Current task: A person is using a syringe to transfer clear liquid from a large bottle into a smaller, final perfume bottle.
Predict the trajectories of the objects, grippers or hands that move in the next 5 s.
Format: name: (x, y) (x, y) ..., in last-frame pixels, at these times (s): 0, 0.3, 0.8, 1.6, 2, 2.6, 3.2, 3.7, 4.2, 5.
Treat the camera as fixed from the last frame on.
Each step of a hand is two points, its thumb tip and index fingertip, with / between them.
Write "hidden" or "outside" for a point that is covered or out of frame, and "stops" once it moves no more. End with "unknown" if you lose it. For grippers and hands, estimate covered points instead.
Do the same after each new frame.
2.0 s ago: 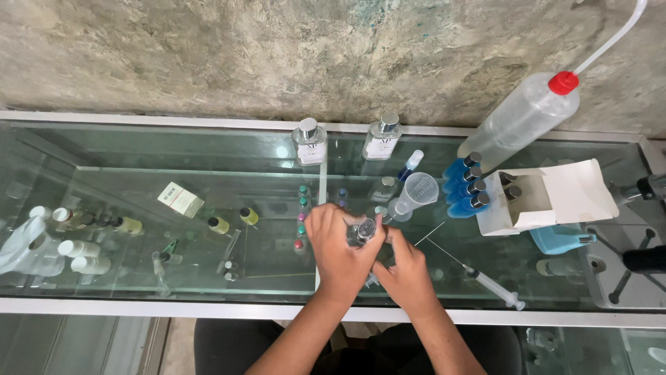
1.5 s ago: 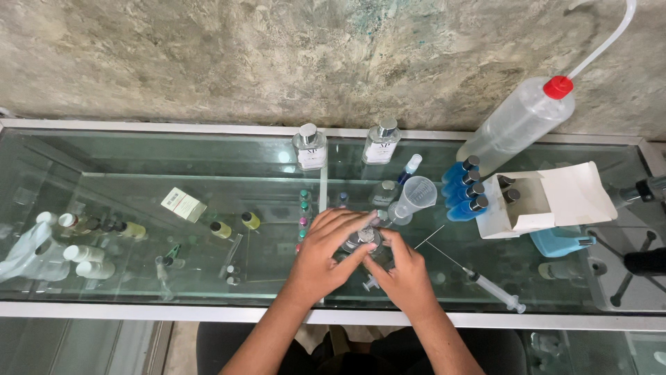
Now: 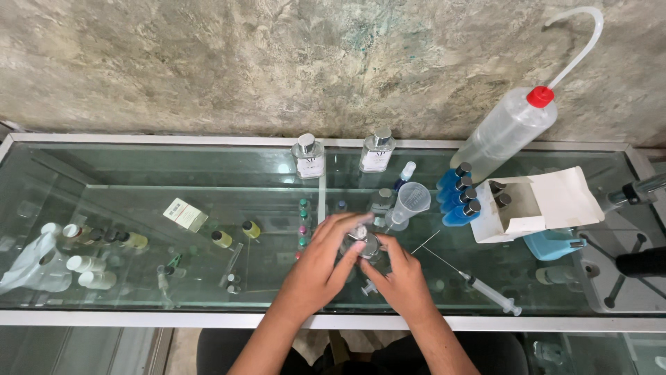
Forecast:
clear glass perfume bottle with white label: (360, 245) (359, 247) (361, 247) (358, 243) (359, 245) (359, 245) (361, 243) (361, 241) (369, 240) (374, 243)
silver spray pump with dip tube: (359, 232) (363, 239) (364, 239) (311, 198) (297, 211) (320, 207) stops
clear plastic syringe with long needle: (369, 286) (369, 286) (369, 286) (369, 286) (369, 286) (369, 292) (460, 208) (413, 173) (392, 181) (403, 186)
left hand: (362, 244)/(372, 217) (374, 254)/(370, 236) (354, 257)/(376, 222) (315, 209)/(309, 189) (302, 223)/(290, 197) (322, 222)/(315, 198) (380, 269)/(368, 231) (375, 263)/(362, 236) (384, 257)/(367, 234) (389, 259)/(371, 236)
right hand: (363, 263)/(371, 239) (362, 264)/(371, 239) (361, 264)/(372, 240) (356, 265)/(371, 235) (384, 299)/(370, 277) (380, 305)/(357, 294) (507, 184)/(483, 200) (445, 163)/(406, 164) (398, 163)/(385, 163) (422, 159)/(395, 146)

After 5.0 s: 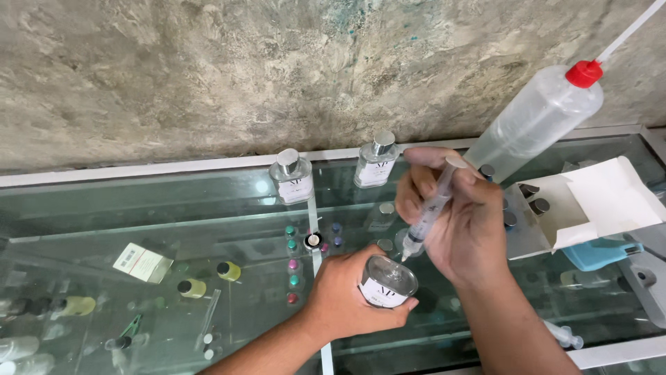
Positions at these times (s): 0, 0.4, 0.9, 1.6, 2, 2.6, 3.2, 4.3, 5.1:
clear plastic syringe with long needle: (431, 211) (425, 215) (426, 213) (428, 215) (432, 214) (608, 170) (608, 161) (570, 191) (553, 183)
left hand: (413, 306)/(385, 276) (413, 303)/(383, 277) (413, 306)/(384, 279) (414, 308)/(387, 282) (415, 306)/(387, 281) (411, 298)/(385, 269) (415, 296)/(389, 263) (423, 305)/(385, 240) outside
right hand: (459, 171)/(413, 157) (449, 179)/(412, 168) (454, 171)/(411, 153) (455, 172)/(435, 188) (464, 170)/(441, 184) outside outside/(586, 128) outside/(558, 182) outside/(551, 175)

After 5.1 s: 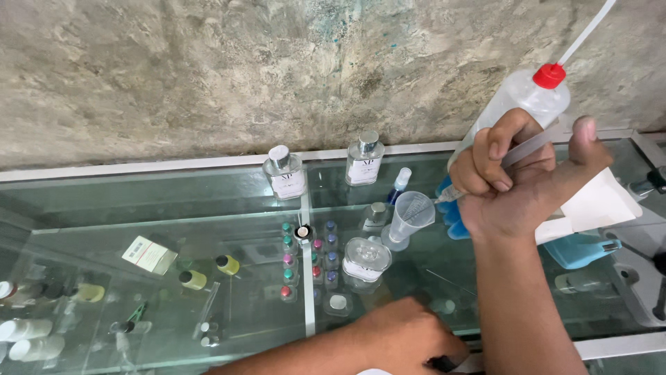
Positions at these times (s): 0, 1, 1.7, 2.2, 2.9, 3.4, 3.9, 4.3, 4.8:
silver spray pump with dip tube: (303, 232) (303, 232) (303, 232) (303, 232) (303, 232) (303, 232) (380, 321) (473, 280) (463, 270)
clear plastic syringe with long needle: (495, 165) (471, 166) (472, 169) (509, 169) (504, 332) (447, 309) stops
left hand: (449, 373)/(437, 363) (449, 355)/(428, 354) (454, 355)/(428, 352) (458, 359)/(433, 349) outside (304, 247)/(281, 219) (380, 340)/(382, 299) (364, 316)/(346, 293) (388, 280)/(356, 243)
right hand: (580, 128)/(492, 157) (520, 131)/(473, 152) (511, 140)/(480, 156) (592, 140)/(528, 153) (527, 357)/(552, 365) (462, 351)/(465, 344) (451, 337)/(419, 328) (471, 306)/(470, 275) (461, 292)/(478, 256)

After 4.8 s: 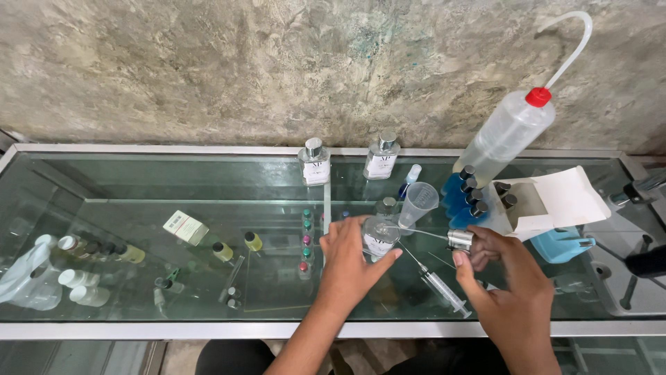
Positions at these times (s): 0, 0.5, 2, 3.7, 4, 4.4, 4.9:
clear glass perfume bottle with white label: (379, 236) (373, 249) (354, 214) (361, 166) (355, 160) (354, 164) (352, 167)
silver spray pump with dip tube: (460, 241) (387, 231) (363, 192) (368, 140) (358, 145) stops
left hand: (399, 253)/(374, 223) (390, 268)/(368, 241) (366, 223)/(354, 206) (368, 169)/(357, 141) (364, 166)/(354, 142) (359, 170)/(348, 151) (362, 176)/(358, 133)
right hand: (457, 257)/(473, 230) (399, 245)/(389, 210) (357, 199)/(358, 195) unknown

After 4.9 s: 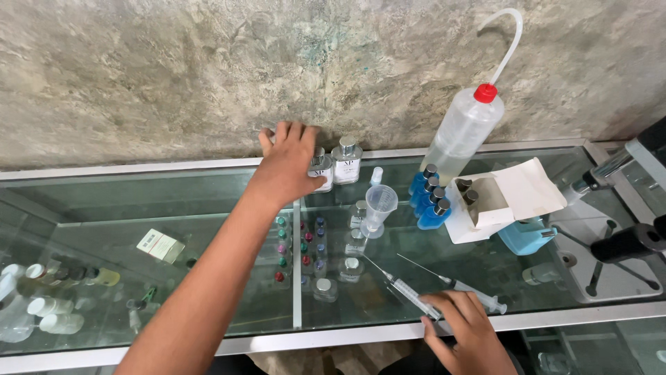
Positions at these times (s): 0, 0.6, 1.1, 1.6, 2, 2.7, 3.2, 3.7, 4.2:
clear plastic syringe with long needle: (414, 298) (453, 258) (418, 128) (385, 155) (372, 147) (368, 153) (368, 156) (373, 158) (380, 168)
clear plastic measuring cup: (379, 208) (378, 207) (360, 224) (363, 225) (363, 225) (362, 225) (358, 219) (361, 222) (363, 223)
left hand: (324, 182)/(316, 139) (387, 219)/(375, 194) (368, 243)/(363, 216) (374, 240)/(366, 220) (373, 239)/(368, 220) (374, 239)/(362, 220) (366, 231)/(367, 215) (357, 228)/(367, 220) (360, 233)/(365, 220)
right hand: (425, 323)/(419, 300) (477, 268)/(469, 249) (460, 115)/(456, 114) (432, 136)/(407, 155) (401, 138)/(384, 143) (403, 138)/(386, 141) (404, 146)/(390, 150) (410, 146)/(389, 150) (418, 153)/(406, 158)

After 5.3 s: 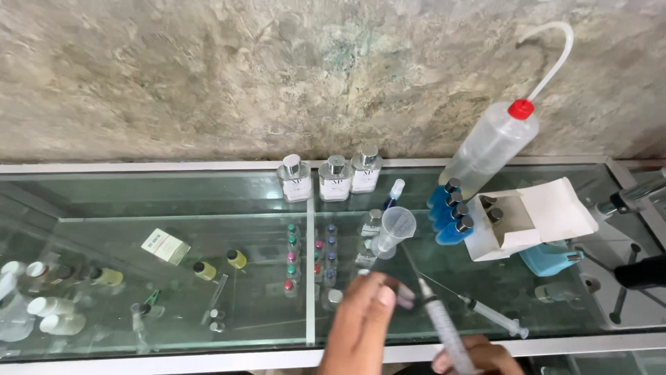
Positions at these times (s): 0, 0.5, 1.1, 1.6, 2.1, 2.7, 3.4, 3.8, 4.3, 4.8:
clear plastic syringe with long needle: (445, 328) (377, 286) (380, 276) (284, 273) (284, 269) stops
left hand: (380, 281)/(409, 302) (373, 230)/(391, 249) (377, 237)/(397, 260) (298, 268)/(296, 266) (294, 274)/(281, 266) (295, 273)/(283, 264) (296, 272)/(282, 266) (296, 272)/(283, 265) (296, 272)/(283, 266) (300, 277)/(285, 263)
right hand: outside/(446, 366) outside/(361, 366) outside/(380, 350) (393, 323)/(393, 322) (380, 324)/(388, 330) stops

